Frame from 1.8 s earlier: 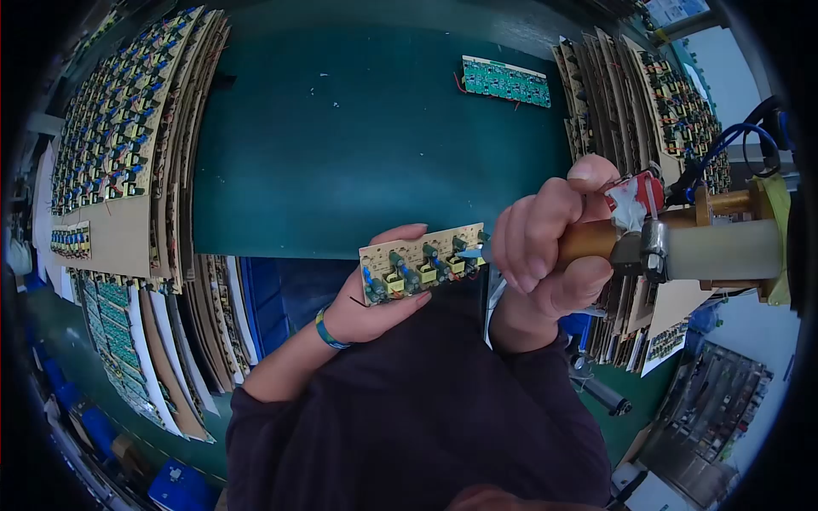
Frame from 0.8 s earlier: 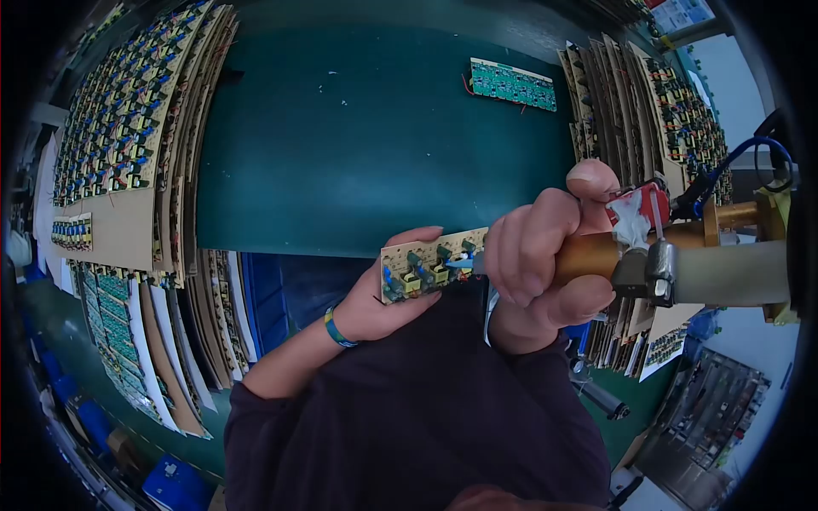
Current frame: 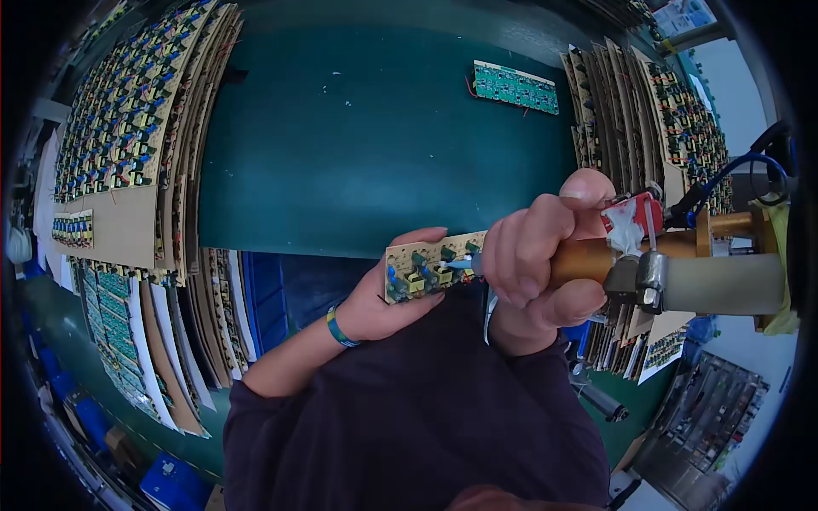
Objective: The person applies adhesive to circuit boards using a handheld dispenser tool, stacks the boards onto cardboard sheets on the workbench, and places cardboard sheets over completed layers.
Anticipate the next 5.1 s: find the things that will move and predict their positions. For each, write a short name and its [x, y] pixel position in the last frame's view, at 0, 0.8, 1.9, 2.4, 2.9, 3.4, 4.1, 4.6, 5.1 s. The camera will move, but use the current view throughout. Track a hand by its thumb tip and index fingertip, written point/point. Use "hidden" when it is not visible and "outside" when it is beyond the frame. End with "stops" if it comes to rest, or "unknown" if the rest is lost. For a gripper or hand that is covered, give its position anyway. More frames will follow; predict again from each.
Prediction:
handheld adhesive dispenser: [645, 266] [640, 285] [678, 161] [708, 151] [709, 150] [704, 147] [733, 167] stops
circuit board: [441, 266] [449, 270] [337, 233] [111, 268] [118, 238] [115, 236] [109, 238] stops
circuit board: [515, 87] [515, 87] [515, 87] [515, 87] [515, 87] [515, 87] [515, 87] [616, 50] [700, 447]
left hand: [438, 297]/[441, 236] [447, 301]/[452, 236] [331, 272]/[322, 195] [94, 290]/[95, 255] [102, 258]/[99, 256] [139, 246]/[98, 225] [517, 115]/[527, 78] [537, 37]/[522, 31] [630, 408]/[707, 372]
right hand: [606, 322]/[572, 180] [586, 352]/[559, 186] [675, 179]/[638, 88] [648, 160]/[629, 93] [645, 165]/[626, 96] [654, 177]/[631, 101] [665, 202]/[645, 132] [641, 290]/[650, 268] [647, 432]/[719, 373]

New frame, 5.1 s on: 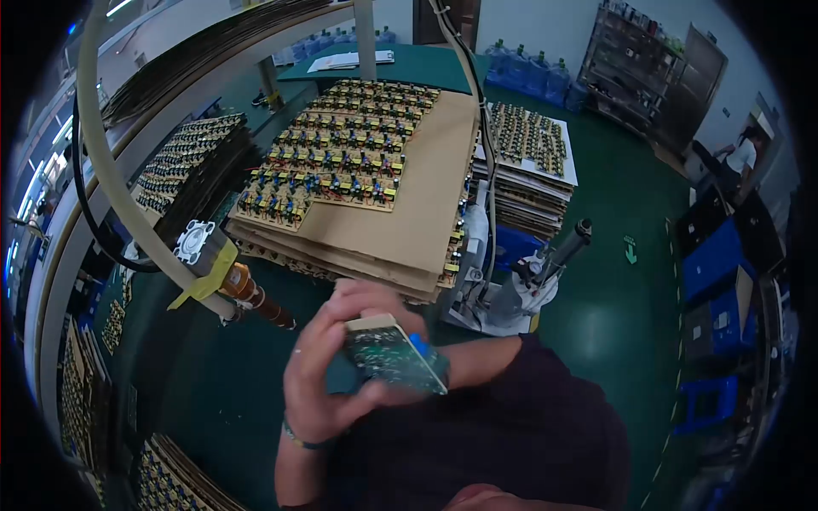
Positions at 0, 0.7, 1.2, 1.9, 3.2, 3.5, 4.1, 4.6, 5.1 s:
circuit board: [394, 354] [336, 215] [327, 221] [363, 225] stops
circuit board: [222, 214] [222, 214] [222, 214] [222, 214] [227, 232] [216, 227] [252, 346] [453, 290] [449, 102]
circuit board: [189, 277] [189, 277] [189, 277] [189, 277] [219, 228] [208, 225] [216, 354] [423, 304] [456, 110]
left hand: [385, 381]/[345, 329] [141, 407]/[134, 373] [136, 447]/[124, 420] outside [216, 243]/[206, 223] [213, 234]/[196, 222] [241, 423]/[194, 324] [429, 337]/[408, 252] [420, 291]/[421, 251]
right hand: [372, 395]/[359, 303] [327, 242]/[331, 204] [324, 245]/[326, 212] [352, 364]/[340, 358] [334, 335]/[328, 328] [335, 335]/[330, 330] [350, 418]/[328, 347] [404, 356]/[409, 242] [432, 97]/[459, 91]

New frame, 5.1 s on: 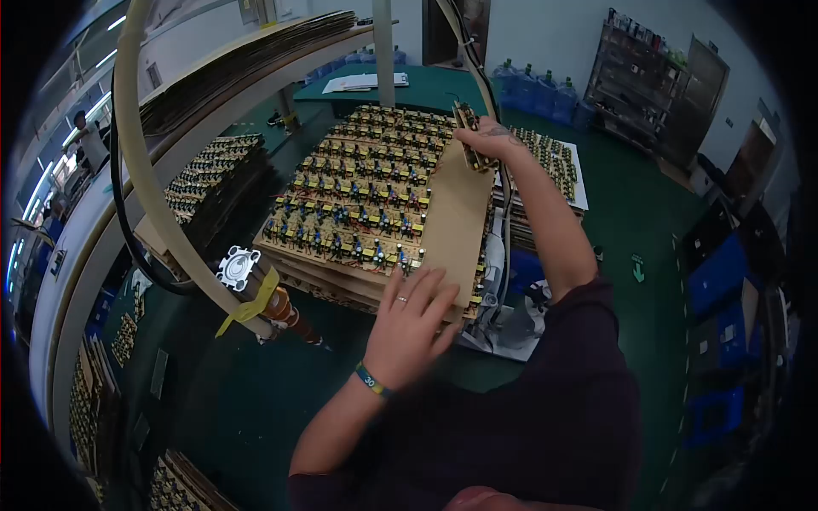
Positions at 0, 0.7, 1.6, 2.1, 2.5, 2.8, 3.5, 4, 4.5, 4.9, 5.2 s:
circuit board: [478, 143] [473, 128] [454, 144] [463, 184] stops
circuit board: [159, 373] [159, 373] [159, 373] [159, 373] [168, 355] [173, 346] [181, 332] [121, 433] [480, 289] [474, 254] [458, 240]
left hand: [451, 325]/[454, 288] [444, 321]/[446, 292] [444, 325]/[448, 296] [445, 325]/[450, 293] [439, 390]/[453, 356] [284, 482]/[294, 460] [184, 349]/[171, 339] [127, 440]/[121, 408] [458, 297]/[469, 281] [430, 289]/[429, 272] [432, 308]/[419, 270]
right hand: [457, 132]/[481, 124] [460, 126]/[470, 121] [455, 165]/[435, 126] [486, 173]/[464, 158] [487, 193]/[481, 175] [483, 195]/[479, 176] [419, 420]/[380, 417] [456, 441]/[426, 447] [489, 348]/[484, 301] [486, 305]/[472, 252] [470, 290]/[452, 240]

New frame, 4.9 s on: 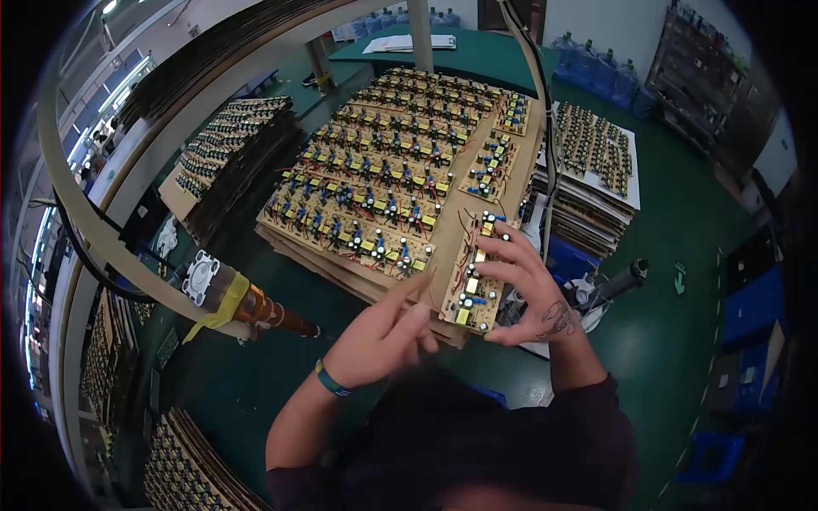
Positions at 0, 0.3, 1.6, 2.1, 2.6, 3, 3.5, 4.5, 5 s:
handheld adhesive dispenser: [239, 300] [239, 300] [239, 300] [239, 300] [239, 300] [239, 300] [239, 300] [239, 300] [255, 352]
circuit board: [479, 275] [462, 251] [334, 360] hidden hidden hidden hidden hidden hidden
brown cardboard sheet: hidden hidden [269, 53] [355, 143] [387, 191] [382, 190] [400, 176] stops
circuit board: [167, 347] [167, 347] [167, 347] [167, 347] [167, 347] [167, 347] [167, 347] [189, 300] [287, 436]
left hand: [421, 308]/[429, 280] [422, 328]/[417, 277] [249, 496]/[249, 464] [245, 496]/[248, 455] [249, 480]/[257, 436] [218, 477]/[218, 435] [146, 335]/[144, 329] [202, 308]/[184, 291] [277, 455]/[263, 423]
right hand: [488, 334]/[481, 268] [474, 309]/[461, 247] [377, 59]/[325, 30] [492, 243]/[471, 217] [491, 262]/[471, 231] [490, 252]/[461, 219] [504, 332]/[465, 301] [307, 364]/[310, 300] [266, 386]/[248, 348]

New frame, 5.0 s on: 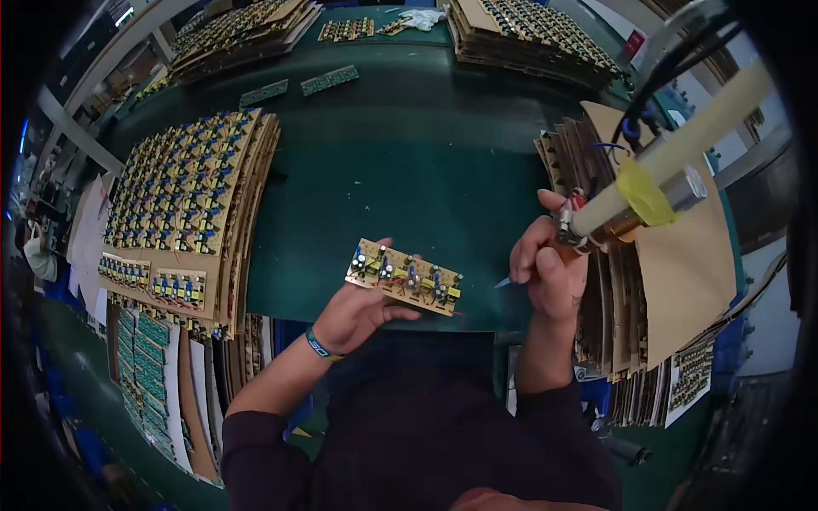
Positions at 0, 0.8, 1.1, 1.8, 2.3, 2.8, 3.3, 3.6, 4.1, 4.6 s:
handheld adhesive dispenser: [601, 224] [569, 256] [566, 261] [560, 258] [554, 260] [556, 259] [542, 263] [537, 261] [526, 260] [522, 266]
circuit board: [404, 277] [408, 298] [412, 301] [423, 304] [431, 306] [434, 306] [444, 310] stops
left hand: [387, 288]/[392, 239] [408, 319]/[390, 261] [413, 322]/[397, 265] [426, 327]/[412, 268] [433, 330]/[421, 271] [436, 332]/[423, 274] [444, 337]/[430, 279] [445, 336]/[431, 280] [451, 337]/[434, 282] [454, 339]/[438, 283]
right hand: [541, 247]/[543, 194] [506, 272]/[500, 197] [502, 276]/[500, 203] [493, 272]/[493, 189] [501, 276]/[492, 207] [500, 277]/[492, 202] [487, 281]/[475, 206] [483, 279]/[476, 208] [466, 279]/[463, 193] [467, 291]/[457, 208]

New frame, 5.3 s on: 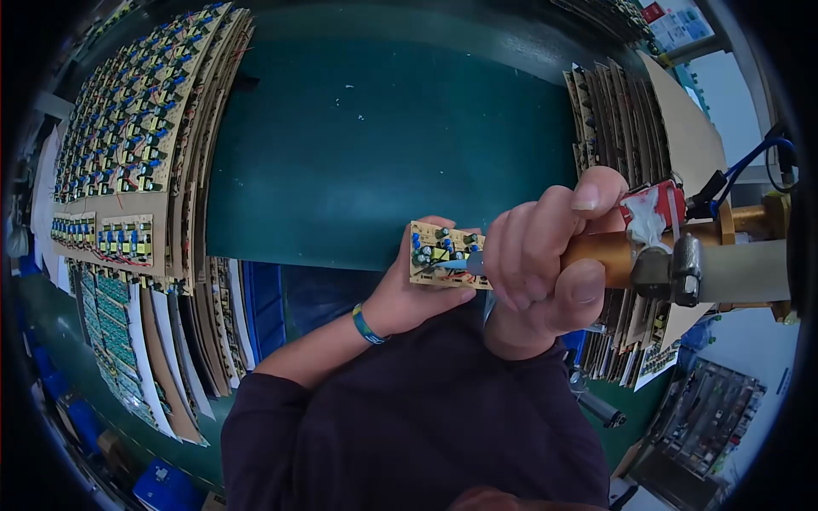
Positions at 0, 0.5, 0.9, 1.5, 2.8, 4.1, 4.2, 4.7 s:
handheld adhesive dispenser: [665, 259] [672, 258] [666, 261] [663, 261] [672, 255] [679, 234] [676, 231] [676, 239]
circuit board: [460, 257] [459, 255] [454, 254] [452, 253] [447, 249] [438, 253] [440, 258] [444, 263]
left hand: [471, 294]/[453, 222] [465, 289]/[448, 222] [461, 289]/[444, 220] [462, 288]/[444, 219] [449, 282]/[433, 211] [440, 285]/[425, 210] [443, 293]/[430, 218] [445, 298]/[434, 227]
right hand: [599, 281]/[581, 175] [620, 276]/[598, 141] [616, 285]/[598, 160] [611, 279]/[588, 171] [632, 269]/[616, 143] [644, 249]/[626, 135] [642, 244]/[625, 137] [636, 249]/[626, 165]

